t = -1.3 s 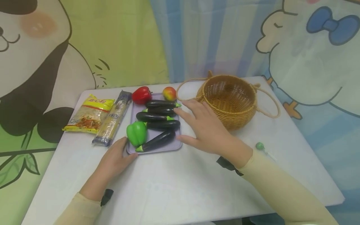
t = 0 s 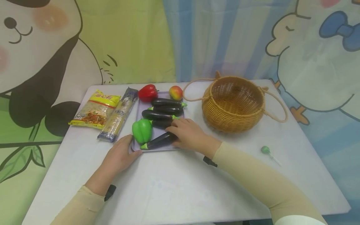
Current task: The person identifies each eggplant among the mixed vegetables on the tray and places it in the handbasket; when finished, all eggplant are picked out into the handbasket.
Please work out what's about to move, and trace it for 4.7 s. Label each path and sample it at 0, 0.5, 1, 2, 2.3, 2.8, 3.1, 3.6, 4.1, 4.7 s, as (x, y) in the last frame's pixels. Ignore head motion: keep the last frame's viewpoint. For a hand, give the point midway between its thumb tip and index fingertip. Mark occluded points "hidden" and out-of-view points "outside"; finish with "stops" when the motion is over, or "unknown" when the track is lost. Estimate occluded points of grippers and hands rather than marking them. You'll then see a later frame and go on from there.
dark purple eggplant: (161, 141) (162, 142) (165, 141) (188, 123) (203, 114) (218, 101) (228, 93) (235, 89) (239, 90) (241, 91)
right hand: (168, 138) (170, 138) (174, 137) (202, 123) (216, 116) (232, 104) (241, 98) (248, 93) (250, 92) (253, 95)

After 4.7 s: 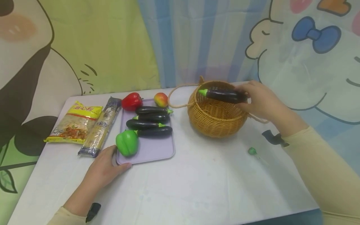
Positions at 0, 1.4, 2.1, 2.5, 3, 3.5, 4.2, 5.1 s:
dark purple eggplant: (224, 96) (219, 106) (217, 109) (216, 111) (218, 116) stops
right hand: (236, 99) (226, 107) (221, 110) (221, 112) (221, 107) (212, 94) (173, 109) (161, 130)

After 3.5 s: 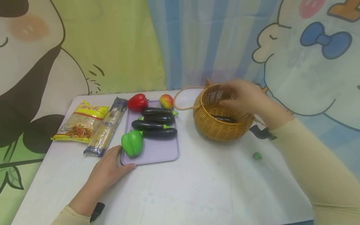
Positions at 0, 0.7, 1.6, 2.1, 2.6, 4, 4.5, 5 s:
dark purple eggplant: (160, 134) (160, 134) (160, 134) (160, 134) (160, 134) (168, 125) (182, 114) (195, 105)
right hand: (219, 97) (179, 111) (166, 131) (167, 135) (168, 135) (179, 127) (192, 118) (206, 109)

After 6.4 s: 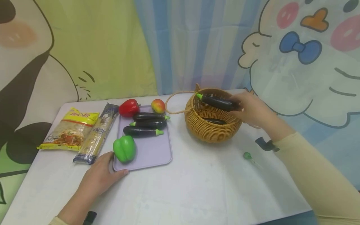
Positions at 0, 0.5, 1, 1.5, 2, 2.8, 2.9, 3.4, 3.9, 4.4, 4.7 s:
dark purple eggplant: (219, 103) (217, 106) (214, 108) (212, 113) (212, 114) (214, 117) stops
right hand: (229, 108) (226, 109) (223, 110) (220, 113) (218, 114) (195, 99) (190, 98) (161, 110) (149, 122) (149, 131) (150, 133)

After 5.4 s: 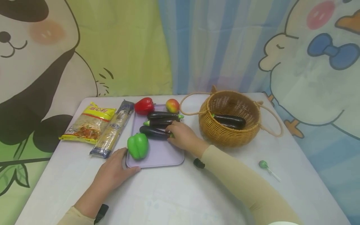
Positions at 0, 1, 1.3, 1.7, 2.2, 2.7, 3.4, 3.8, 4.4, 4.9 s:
dark purple eggplant: (156, 133) (166, 130) (174, 124) (182, 118) (198, 103) (219, 98) (235, 102) (233, 106) (228, 112) (229, 112)
right hand: (166, 136) (178, 135) (186, 131) (194, 125) (210, 113) (230, 108) (246, 110) (243, 111) (239, 115) (236, 115)

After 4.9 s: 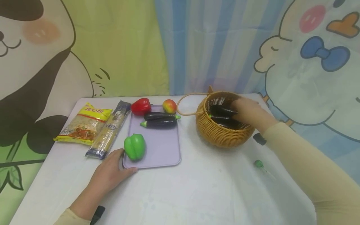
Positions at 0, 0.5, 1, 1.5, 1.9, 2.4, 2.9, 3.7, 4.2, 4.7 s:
dark purple eggplant: (160, 124) (160, 124) (160, 124) (160, 124) (160, 124) (160, 124) (160, 125) (160, 127) (159, 131) (161, 137)
right hand: (232, 115) (215, 102) (183, 111) (166, 122) (165, 125) (166, 125) (167, 125) (168, 126) (167, 132) (168, 139)

